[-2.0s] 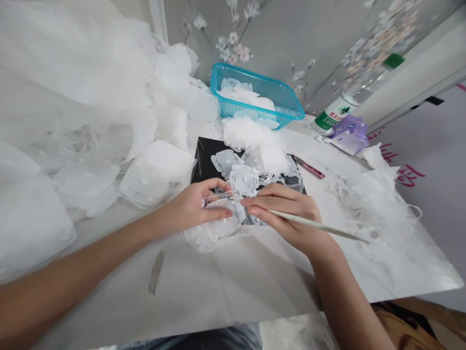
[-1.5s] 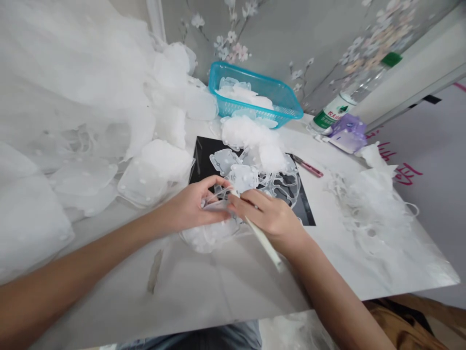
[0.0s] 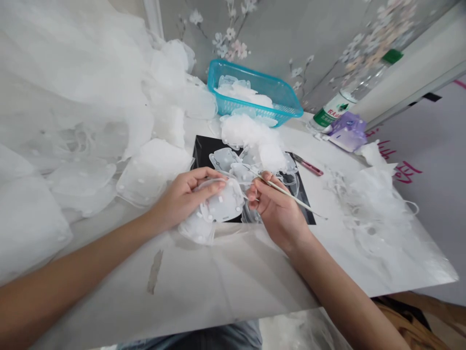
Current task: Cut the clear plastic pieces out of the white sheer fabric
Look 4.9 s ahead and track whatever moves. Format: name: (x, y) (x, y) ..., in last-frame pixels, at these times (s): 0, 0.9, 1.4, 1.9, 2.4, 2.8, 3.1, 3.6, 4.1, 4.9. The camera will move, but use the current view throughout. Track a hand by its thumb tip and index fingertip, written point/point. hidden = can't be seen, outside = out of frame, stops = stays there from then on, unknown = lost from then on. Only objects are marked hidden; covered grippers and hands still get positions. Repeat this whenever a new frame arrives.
craft knife with long pale handle: (285, 194) (261, 206) (304, 197) (329, 183) (341, 191) (298, 217) (286, 217) (265, 228) (277, 215) (313, 215)
tangled white sheer fabric: (218, 207) (227, 202) (242, 196) (259, 184) (256, 181) (252, 180) stops
left hand: (227, 183)/(225, 184) (213, 181)/(212, 149) (215, 177)/(219, 170) (227, 194)/(218, 161) (228, 198)/(229, 174) (233, 203)/(235, 176) (232, 205)/(236, 177) (231, 205)/(237, 180) (232, 211)/(235, 179) (231, 209)/(232, 174)
right hand: (255, 184)/(265, 181) (239, 197)/(251, 192) (269, 182)/(288, 182) (297, 168)/(313, 168) (307, 162)/(303, 152) (243, 205)/(235, 200) (239, 205)/(230, 200) (232, 205)/(223, 201) (237, 206)/(229, 206) (249, 205)/(239, 199)

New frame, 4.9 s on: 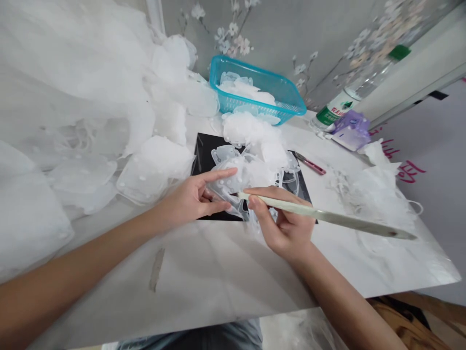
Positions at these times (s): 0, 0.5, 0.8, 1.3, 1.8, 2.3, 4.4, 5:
craft knife with long pale handle: (317, 214) (299, 212) (271, 228) (303, 221) (270, 225) (290, 216) hidden (274, 213)
tangled white sheer fabric: (253, 176) (253, 176) (253, 176) (253, 175) (253, 176) (252, 176) (260, 181) (241, 199)
left hand: (233, 207)/(233, 172) (232, 208)/(235, 172) (232, 206)/(234, 173) (230, 206)/(232, 171) (231, 207)/(233, 171) (232, 206)/(233, 170) (217, 205)/(214, 202) (235, 193)/(227, 209)
right hand: (251, 203)/(241, 197) (245, 202)/(236, 199) (235, 204)/(226, 202) (244, 205)/(235, 202) (238, 206)/(231, 208) (248, 208)/(242, 214) unknown

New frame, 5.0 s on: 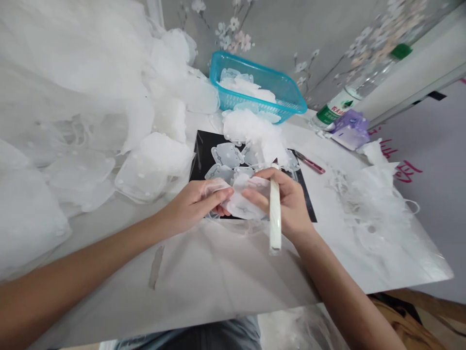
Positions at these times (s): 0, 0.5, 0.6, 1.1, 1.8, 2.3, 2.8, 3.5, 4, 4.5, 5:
craft knife with long pale handle: (275, 211) (280, 203) (281, 203) (288, 199) (260, 204) (269, 208) (335, 204) (321, 245) (261, 266) (345, 247) (271, 230)
tangled white sheer fabric: (242, 197) (249, 195) (248, 195) (253, 189) (244, 183) (249, 187) (252, 189) (251, 183) (254, 186) (253, 185) (250, 181)
stack of clear plastic pieces: (244, 197) (253, 194) (253, 194) (260, 187) (215, 176) (217, 181) stops
left hand: (236, 191)/(227, 208) (233, 187)/(224, 206) (231, 186)/(223, 203) (226, 213)/(236, 225) (230, 182)/(231, 177) (234, 190)/(231, 184) (233, 190)/(226, 177) (234, 193)/(226, 179) (235, 200)/(227, 185) (231, 190)/(225, 185) (233, 193)/(229, 192)
right hand: (244, 192)/(253, 186) (256, 178)/(266, 184) (257, 176)/(267, 184) (273, 171)/(282, 178) (241, 195)/(240, 192) (249, 192)/(246, 185) (286, 175)/(272, 173) (256, 203)/(256, 206) (242, 212)/(234, 221) (296, 197)/(294, 196) (241, 201)/(257, 207)

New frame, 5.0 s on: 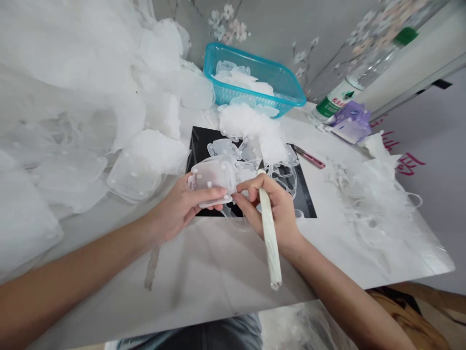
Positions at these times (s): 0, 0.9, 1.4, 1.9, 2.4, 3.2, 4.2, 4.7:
craft knife with long pale handle: (268, 228) (309, 194) (323, 207) (349, 204) (334, 202) (291, 250) (280, 260) (267, 253)
tangled white sheer fabric: (245, 178) (258, 180) (256, 182) (254, 186) (251, 181) (255, 180) stops
stack of clear plastic pieces: (213, 181) (220, 194) (218, 196) (221, 195) (222, 195) (219, 199) (218, 196) (219, 195)
left hand: (228, 191)/(224, 190) (225, 214)/(225, 197) (224, 213)/(226, 206) (236, 197)/(240, 191) (238, 202)/(240, 191) (238, 206)/(238, 183) (237, 195)/(231, 198) (235, 194)/(222, 201)
right hand: (237, 199)/(254, 205) (292, 163)/(308, 176) (288, 162)/(289, 167) (280, 168)/(282, 169) (260, 193)/(267, 199) (245, 201)/(246, 214) (243, 199)/(242, 214) (241, 194)/(239, 209)

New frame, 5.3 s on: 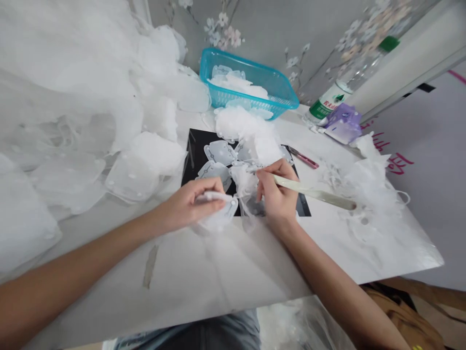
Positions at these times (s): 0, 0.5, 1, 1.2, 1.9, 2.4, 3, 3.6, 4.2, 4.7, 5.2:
craft knife with long pale handle: (309, 192) (325, 202) (282, 216) (291, 219) (371, 191) (372, 185) (373, 180) (342, 179) (265, 212) (342, 189) (273, 195)
tangled white sheer fabric: (246, 183) (243, 180) (239, 182) (243, 185) (277, 182) (322, 194) (385, 212) hidden hidden hidden hidden
stack of clear plastic pieces: (217, 206) (213, 202) (212, 205) (212, 205) (208, 202) (217, 201) (212, 177) (210, 169) (206, 165) stops
sheer fabric bundle with plastic pieces: (261, 202) (261, 202) (261, 202) (261, 202) (261, 202) (274, 196) (287, 189) (291, 192) (229, 186) (241, 188) (220, 186)
left hand: (230, 205)/(217, 208) (226, 195)/(228, 193) (224, 201)/(225, 202) (223, 202)/(224, 204) (216, 204)/(216, 211) (225, 203)/(222, 199) (214, 186)/(217, 163) (216, 194)/(216, 200) (226, 195)/(222, 169) (224, 186)/(220, 163) (195, 161)/(209, 161)
right hand: (257, 173)/(265, 183) (283, 159)/(275, 165) (234, 200)/(244, 194) (237, 209)/(245, 200) (303, 165)/(323, 174) unknown

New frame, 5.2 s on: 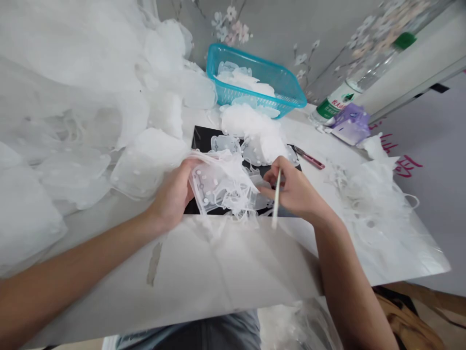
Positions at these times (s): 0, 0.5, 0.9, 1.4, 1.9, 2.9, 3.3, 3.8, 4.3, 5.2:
craft knife with long pale handle: (277, 194) (378, 175) (273, 191) (304, 170) (291, 209) (395, 190) (323, 230) (297, 222) (296, 223) (289, 238)
sheer fabric bundle with plastic pieces: (224, 184) (222, 186) (222, 184) (221, 184) (241, 186) (229, 183) (228, 187) (229, 186) stops
left hand: (199, 158)/(214, 158) (185, 152)/(209, 168) (193, 154)/(216, 160) (198, 160)/(214, 178) (235, 195)/(234, 187) (227, 207)/(226, 154) (224, 210)/(227, 157) (224, 210)/(228, 160) unknown
right hand: (258, 188)/(277, 178) (317, 149)/(344, 155) (261, 177)/(275, 170) (289, 153)/(315, 157) (268, 175)/(289, 176) (373, 141)/(338, 143) (248, 206)/(257, 204) (238, 216)/(240, 220) (237, 216)/(241, 221) (239, 215)/(241, 225)

